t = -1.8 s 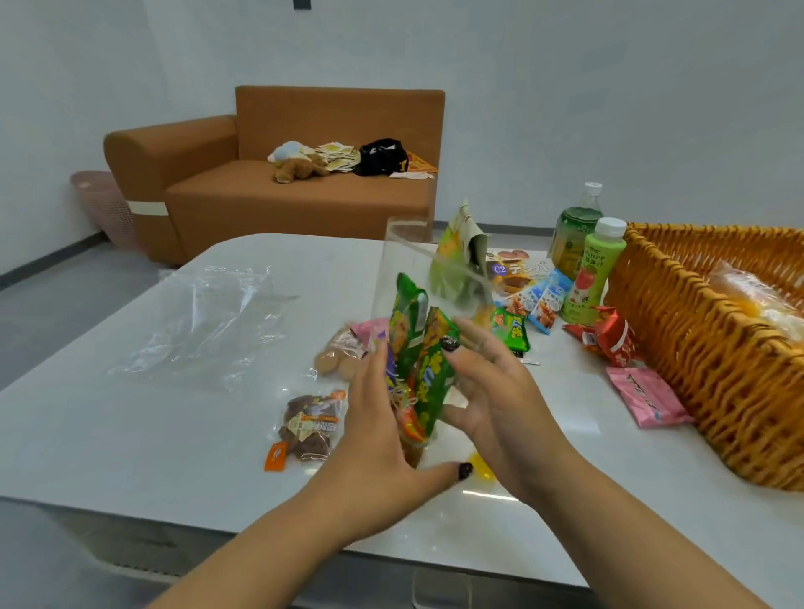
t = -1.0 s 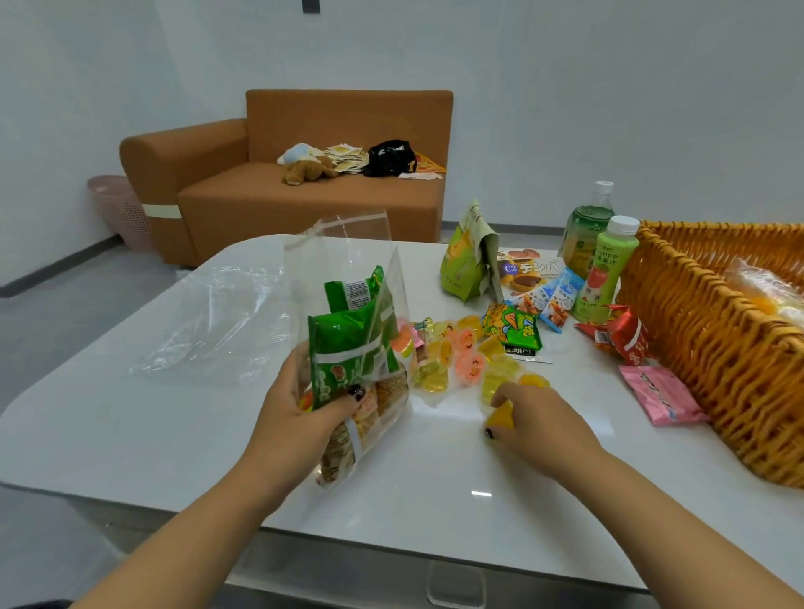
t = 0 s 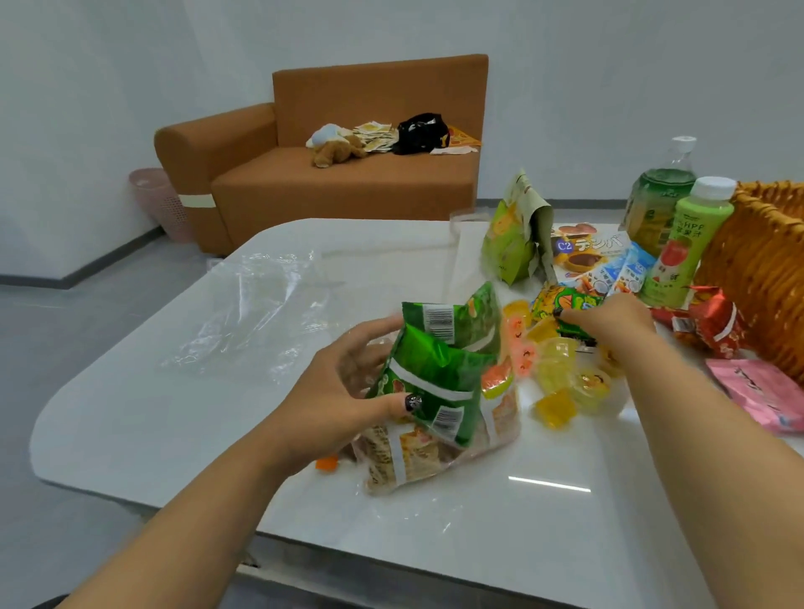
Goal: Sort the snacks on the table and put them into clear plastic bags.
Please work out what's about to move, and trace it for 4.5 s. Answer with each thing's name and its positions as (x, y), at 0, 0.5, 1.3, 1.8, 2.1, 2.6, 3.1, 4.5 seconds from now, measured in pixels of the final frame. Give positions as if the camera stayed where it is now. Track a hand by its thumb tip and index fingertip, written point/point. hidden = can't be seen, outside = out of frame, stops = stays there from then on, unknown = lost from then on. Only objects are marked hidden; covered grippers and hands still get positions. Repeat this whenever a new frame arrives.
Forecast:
clear plastic bag of snack packets: (440, 383) (447, 403) (446, 451) (468, 488) (493, 493) (532, 476) (555, 505) (550, 491)
green and yellow snack packet: (565, 309) (578, 276) hidden hidden (619, 541) (640, 471) (687, 507) (732, 474)
left hand: (415, 405)/(409, 323) (430, 343)/(426, 294) (397, 329)/(365, 306) (421, 351)/(411, 331) (457, 364)/(438, 337) (480, 425)/(452, 410) (553, 490)/(529, 460) (514, 498)/(525, 449)
right hand: (558, 310)/(607, 314) (594, 263)/(607, 265) (576, 374)/(556, 352) (587, 333)/(546, 348) (641, 354)/(561, 347) (619, 449)/(608, 411) (630, 510)/(606, 447) (632, 419)/(625, 440)

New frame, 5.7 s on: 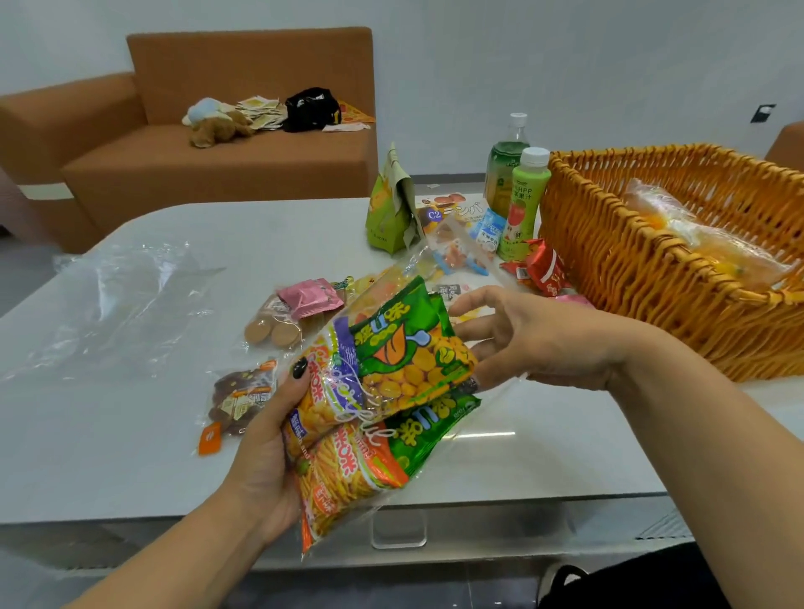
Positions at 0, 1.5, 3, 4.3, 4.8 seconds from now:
clear plastic bag of snack packets: (383, 402) (366, 384) (391, 386) (381, 416) (377, 407)
green and yellow snack packet: (408, 352) (413, 368) (431, 321) (411, 352) (415, 361)
left hand: (321, 395)/(362, 366) (312, 392)/(352, 360) (316, 317)/(391, 347) (338, 370)/(340, 325) (306, 352)/(333, 326)
right hand: (470, 386)/(439, 321) (442, 295)/(419, 322) (415, 330)/(406, 303) (360, 341)/(356, 285) (442, 323)/(436, 310)

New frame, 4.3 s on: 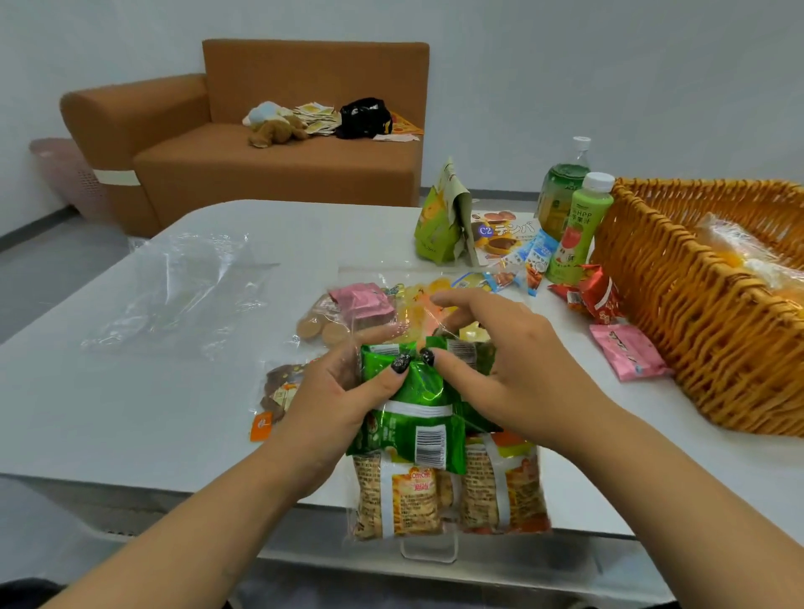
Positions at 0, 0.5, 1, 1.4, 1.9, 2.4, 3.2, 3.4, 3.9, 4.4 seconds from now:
clear plastic bag of snack packets: (440, 427) (430, 417) (429, 433) (428, 429) (435, 431) (433, 427) (426, 435) (425, 438) (428, 450) (421, 449)
green and yellow snack packet: (475, 367) (472, 376) (469, 390) (469, 390) (470, 386) (470, 384) (468, 393) (466, 393) (463, 398) (469, 412)
left hand: (401, 376)/(404, 332) (369, 355)/(392, 332) (371, 368)/(387, 354) (352, 355)/(378, 350) (341, 346)/(356, 356) (339, 345)/(365, 335) (352, 366)/(360, 357) (337, 365)/(354, 349) (336, 380)/(352, 360) (360, 384)/(366, 341)
right hand: (428, 351)/(425, 296) (501, 341)/(496, 327) (502, 350)/(491, 350) (505, 345)/(495, 345) (519, 334)/(492, 327) (526, 311)/(492, 333) (515, 359)/(496, 340) (530, 372)/(511, 323) (524, 373)/(504, 346) (581, 402)/(507, 352)

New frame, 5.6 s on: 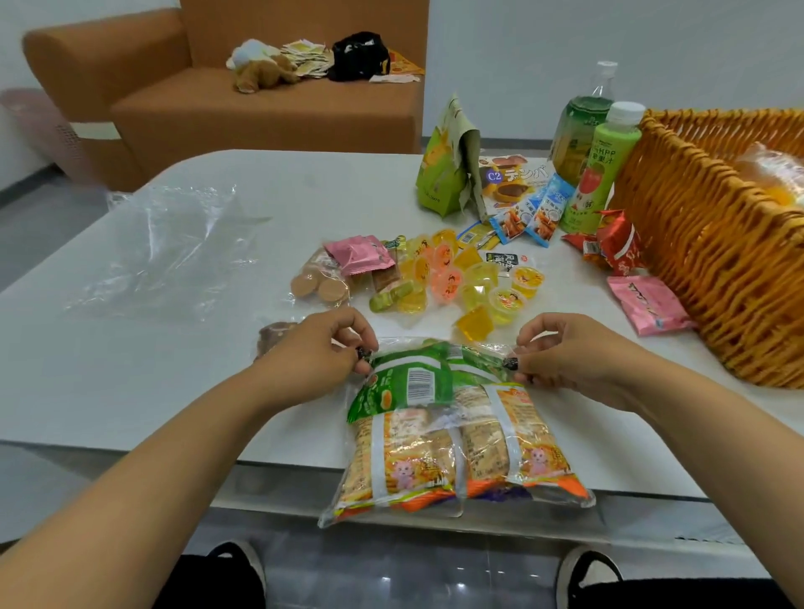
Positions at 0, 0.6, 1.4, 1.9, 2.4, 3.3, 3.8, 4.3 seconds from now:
clear plastic bag of snack packets: (450, 427) (455, 432) (458, 433) (453, 442) (445, 443) (427, 377) (449, 390) (544, 360)
green and yellow snack packet: (475, 368) (473, 365) (456, 373) (466, 374) (472, 377) (509, 353) (555, 382) (662, 339)
left hand: (353, 353)/(375, 348) (408, 327)/(412, 284) (493, 455)/(416, 329) (396, 347)/(397, 369) (376, 359)/(338, 337) (389, 272)/(402, 257) (449, 277)/(459, 256) (558, 247)/(554, 183)
right hand: (518, 367)/(516, 350) (514, 367)/(510, 361) (478, 359)/(442, 336) (468, 350)/(487, 356) (510, 378)/(509, 375) (594, 342)/(565, 310) (511, 421)/(483, 354) (600, 397)/(575, 337)

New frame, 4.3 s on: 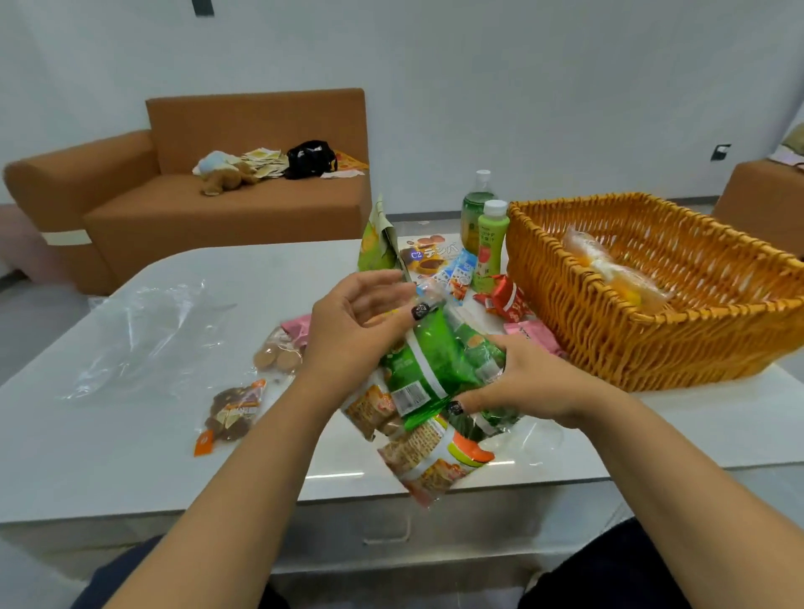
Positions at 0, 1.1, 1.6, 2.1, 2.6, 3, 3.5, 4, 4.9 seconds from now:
clear plastic bag of snack packets: (430, 389) (639, 265) (641, 268) (624, 276) (636, 269) (598, 254) stops
clear plastic bag with white lettering: (148, 342) (148, 342) (148, 342) (148, 342) (148, 342) (148, 342) (148, 342) (151, 337) (273, 280)
left hand: (414, 315)/(403, 278) (570, 315)/(573, 285) (611, 293)/(591, 264) (623, 293)/(603, 266) (578, 258)/(573, 233) (406, 311)/(417, 284) (190, 381)/(169, 350) (178, 366)/(156, 334) (229, 339)/(224, 322)
right hand: (458, 407)/(443, 370) (639, 287)/(665, 258) (625, 238)/(625, 257) (617, 253)/(600, 286) (617, 232)/(612, 237) (453, 337)/(445, 308) (350, 388)/(338, 362) (316, 405)/(302, 379) (368, 350)/(370, 317)

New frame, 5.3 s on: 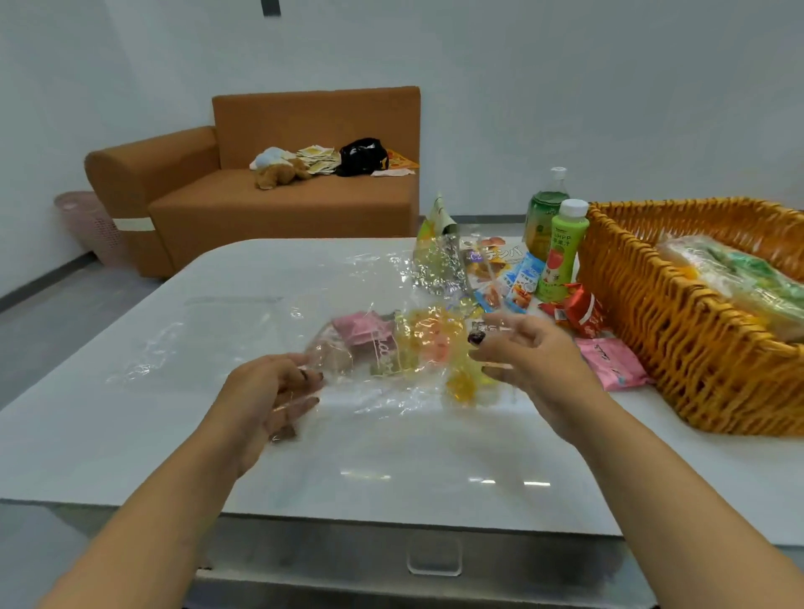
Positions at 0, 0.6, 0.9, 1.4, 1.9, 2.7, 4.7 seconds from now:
clear plastic bag with white lettering: (402, 333) (440, 354) (460, 413) (508, 454) (511, 485) (412, 347) (535, 444)
orange-yellow jelly cup: (464, 388) (464, 388) (464, 388) (464, 388) (464, 388) (464, 388) (407, 426)
pale green jelly cup: (488, 366) (488, 366) (488, 366) (488, 366) (488, 366) (488, 366) (460, 463)
left hand: (295, 382)/(313, 362) (366, 460)/(352, 369) (365, 471)/(350, 371) (384, 486)/(385, 371) (380, 527)/(389, 390) (348, 405)/(314, 341) (417, 381)/(452, 416)
right hand: (474, 340)/(483, 321) (484, 354)/(433, 324) (416, 437)/(390, 412) (360, 446)/(346, 450) (367, 484)/(377, 509) (470, 320)/(451, 307) (414, 442)/(408, 444)

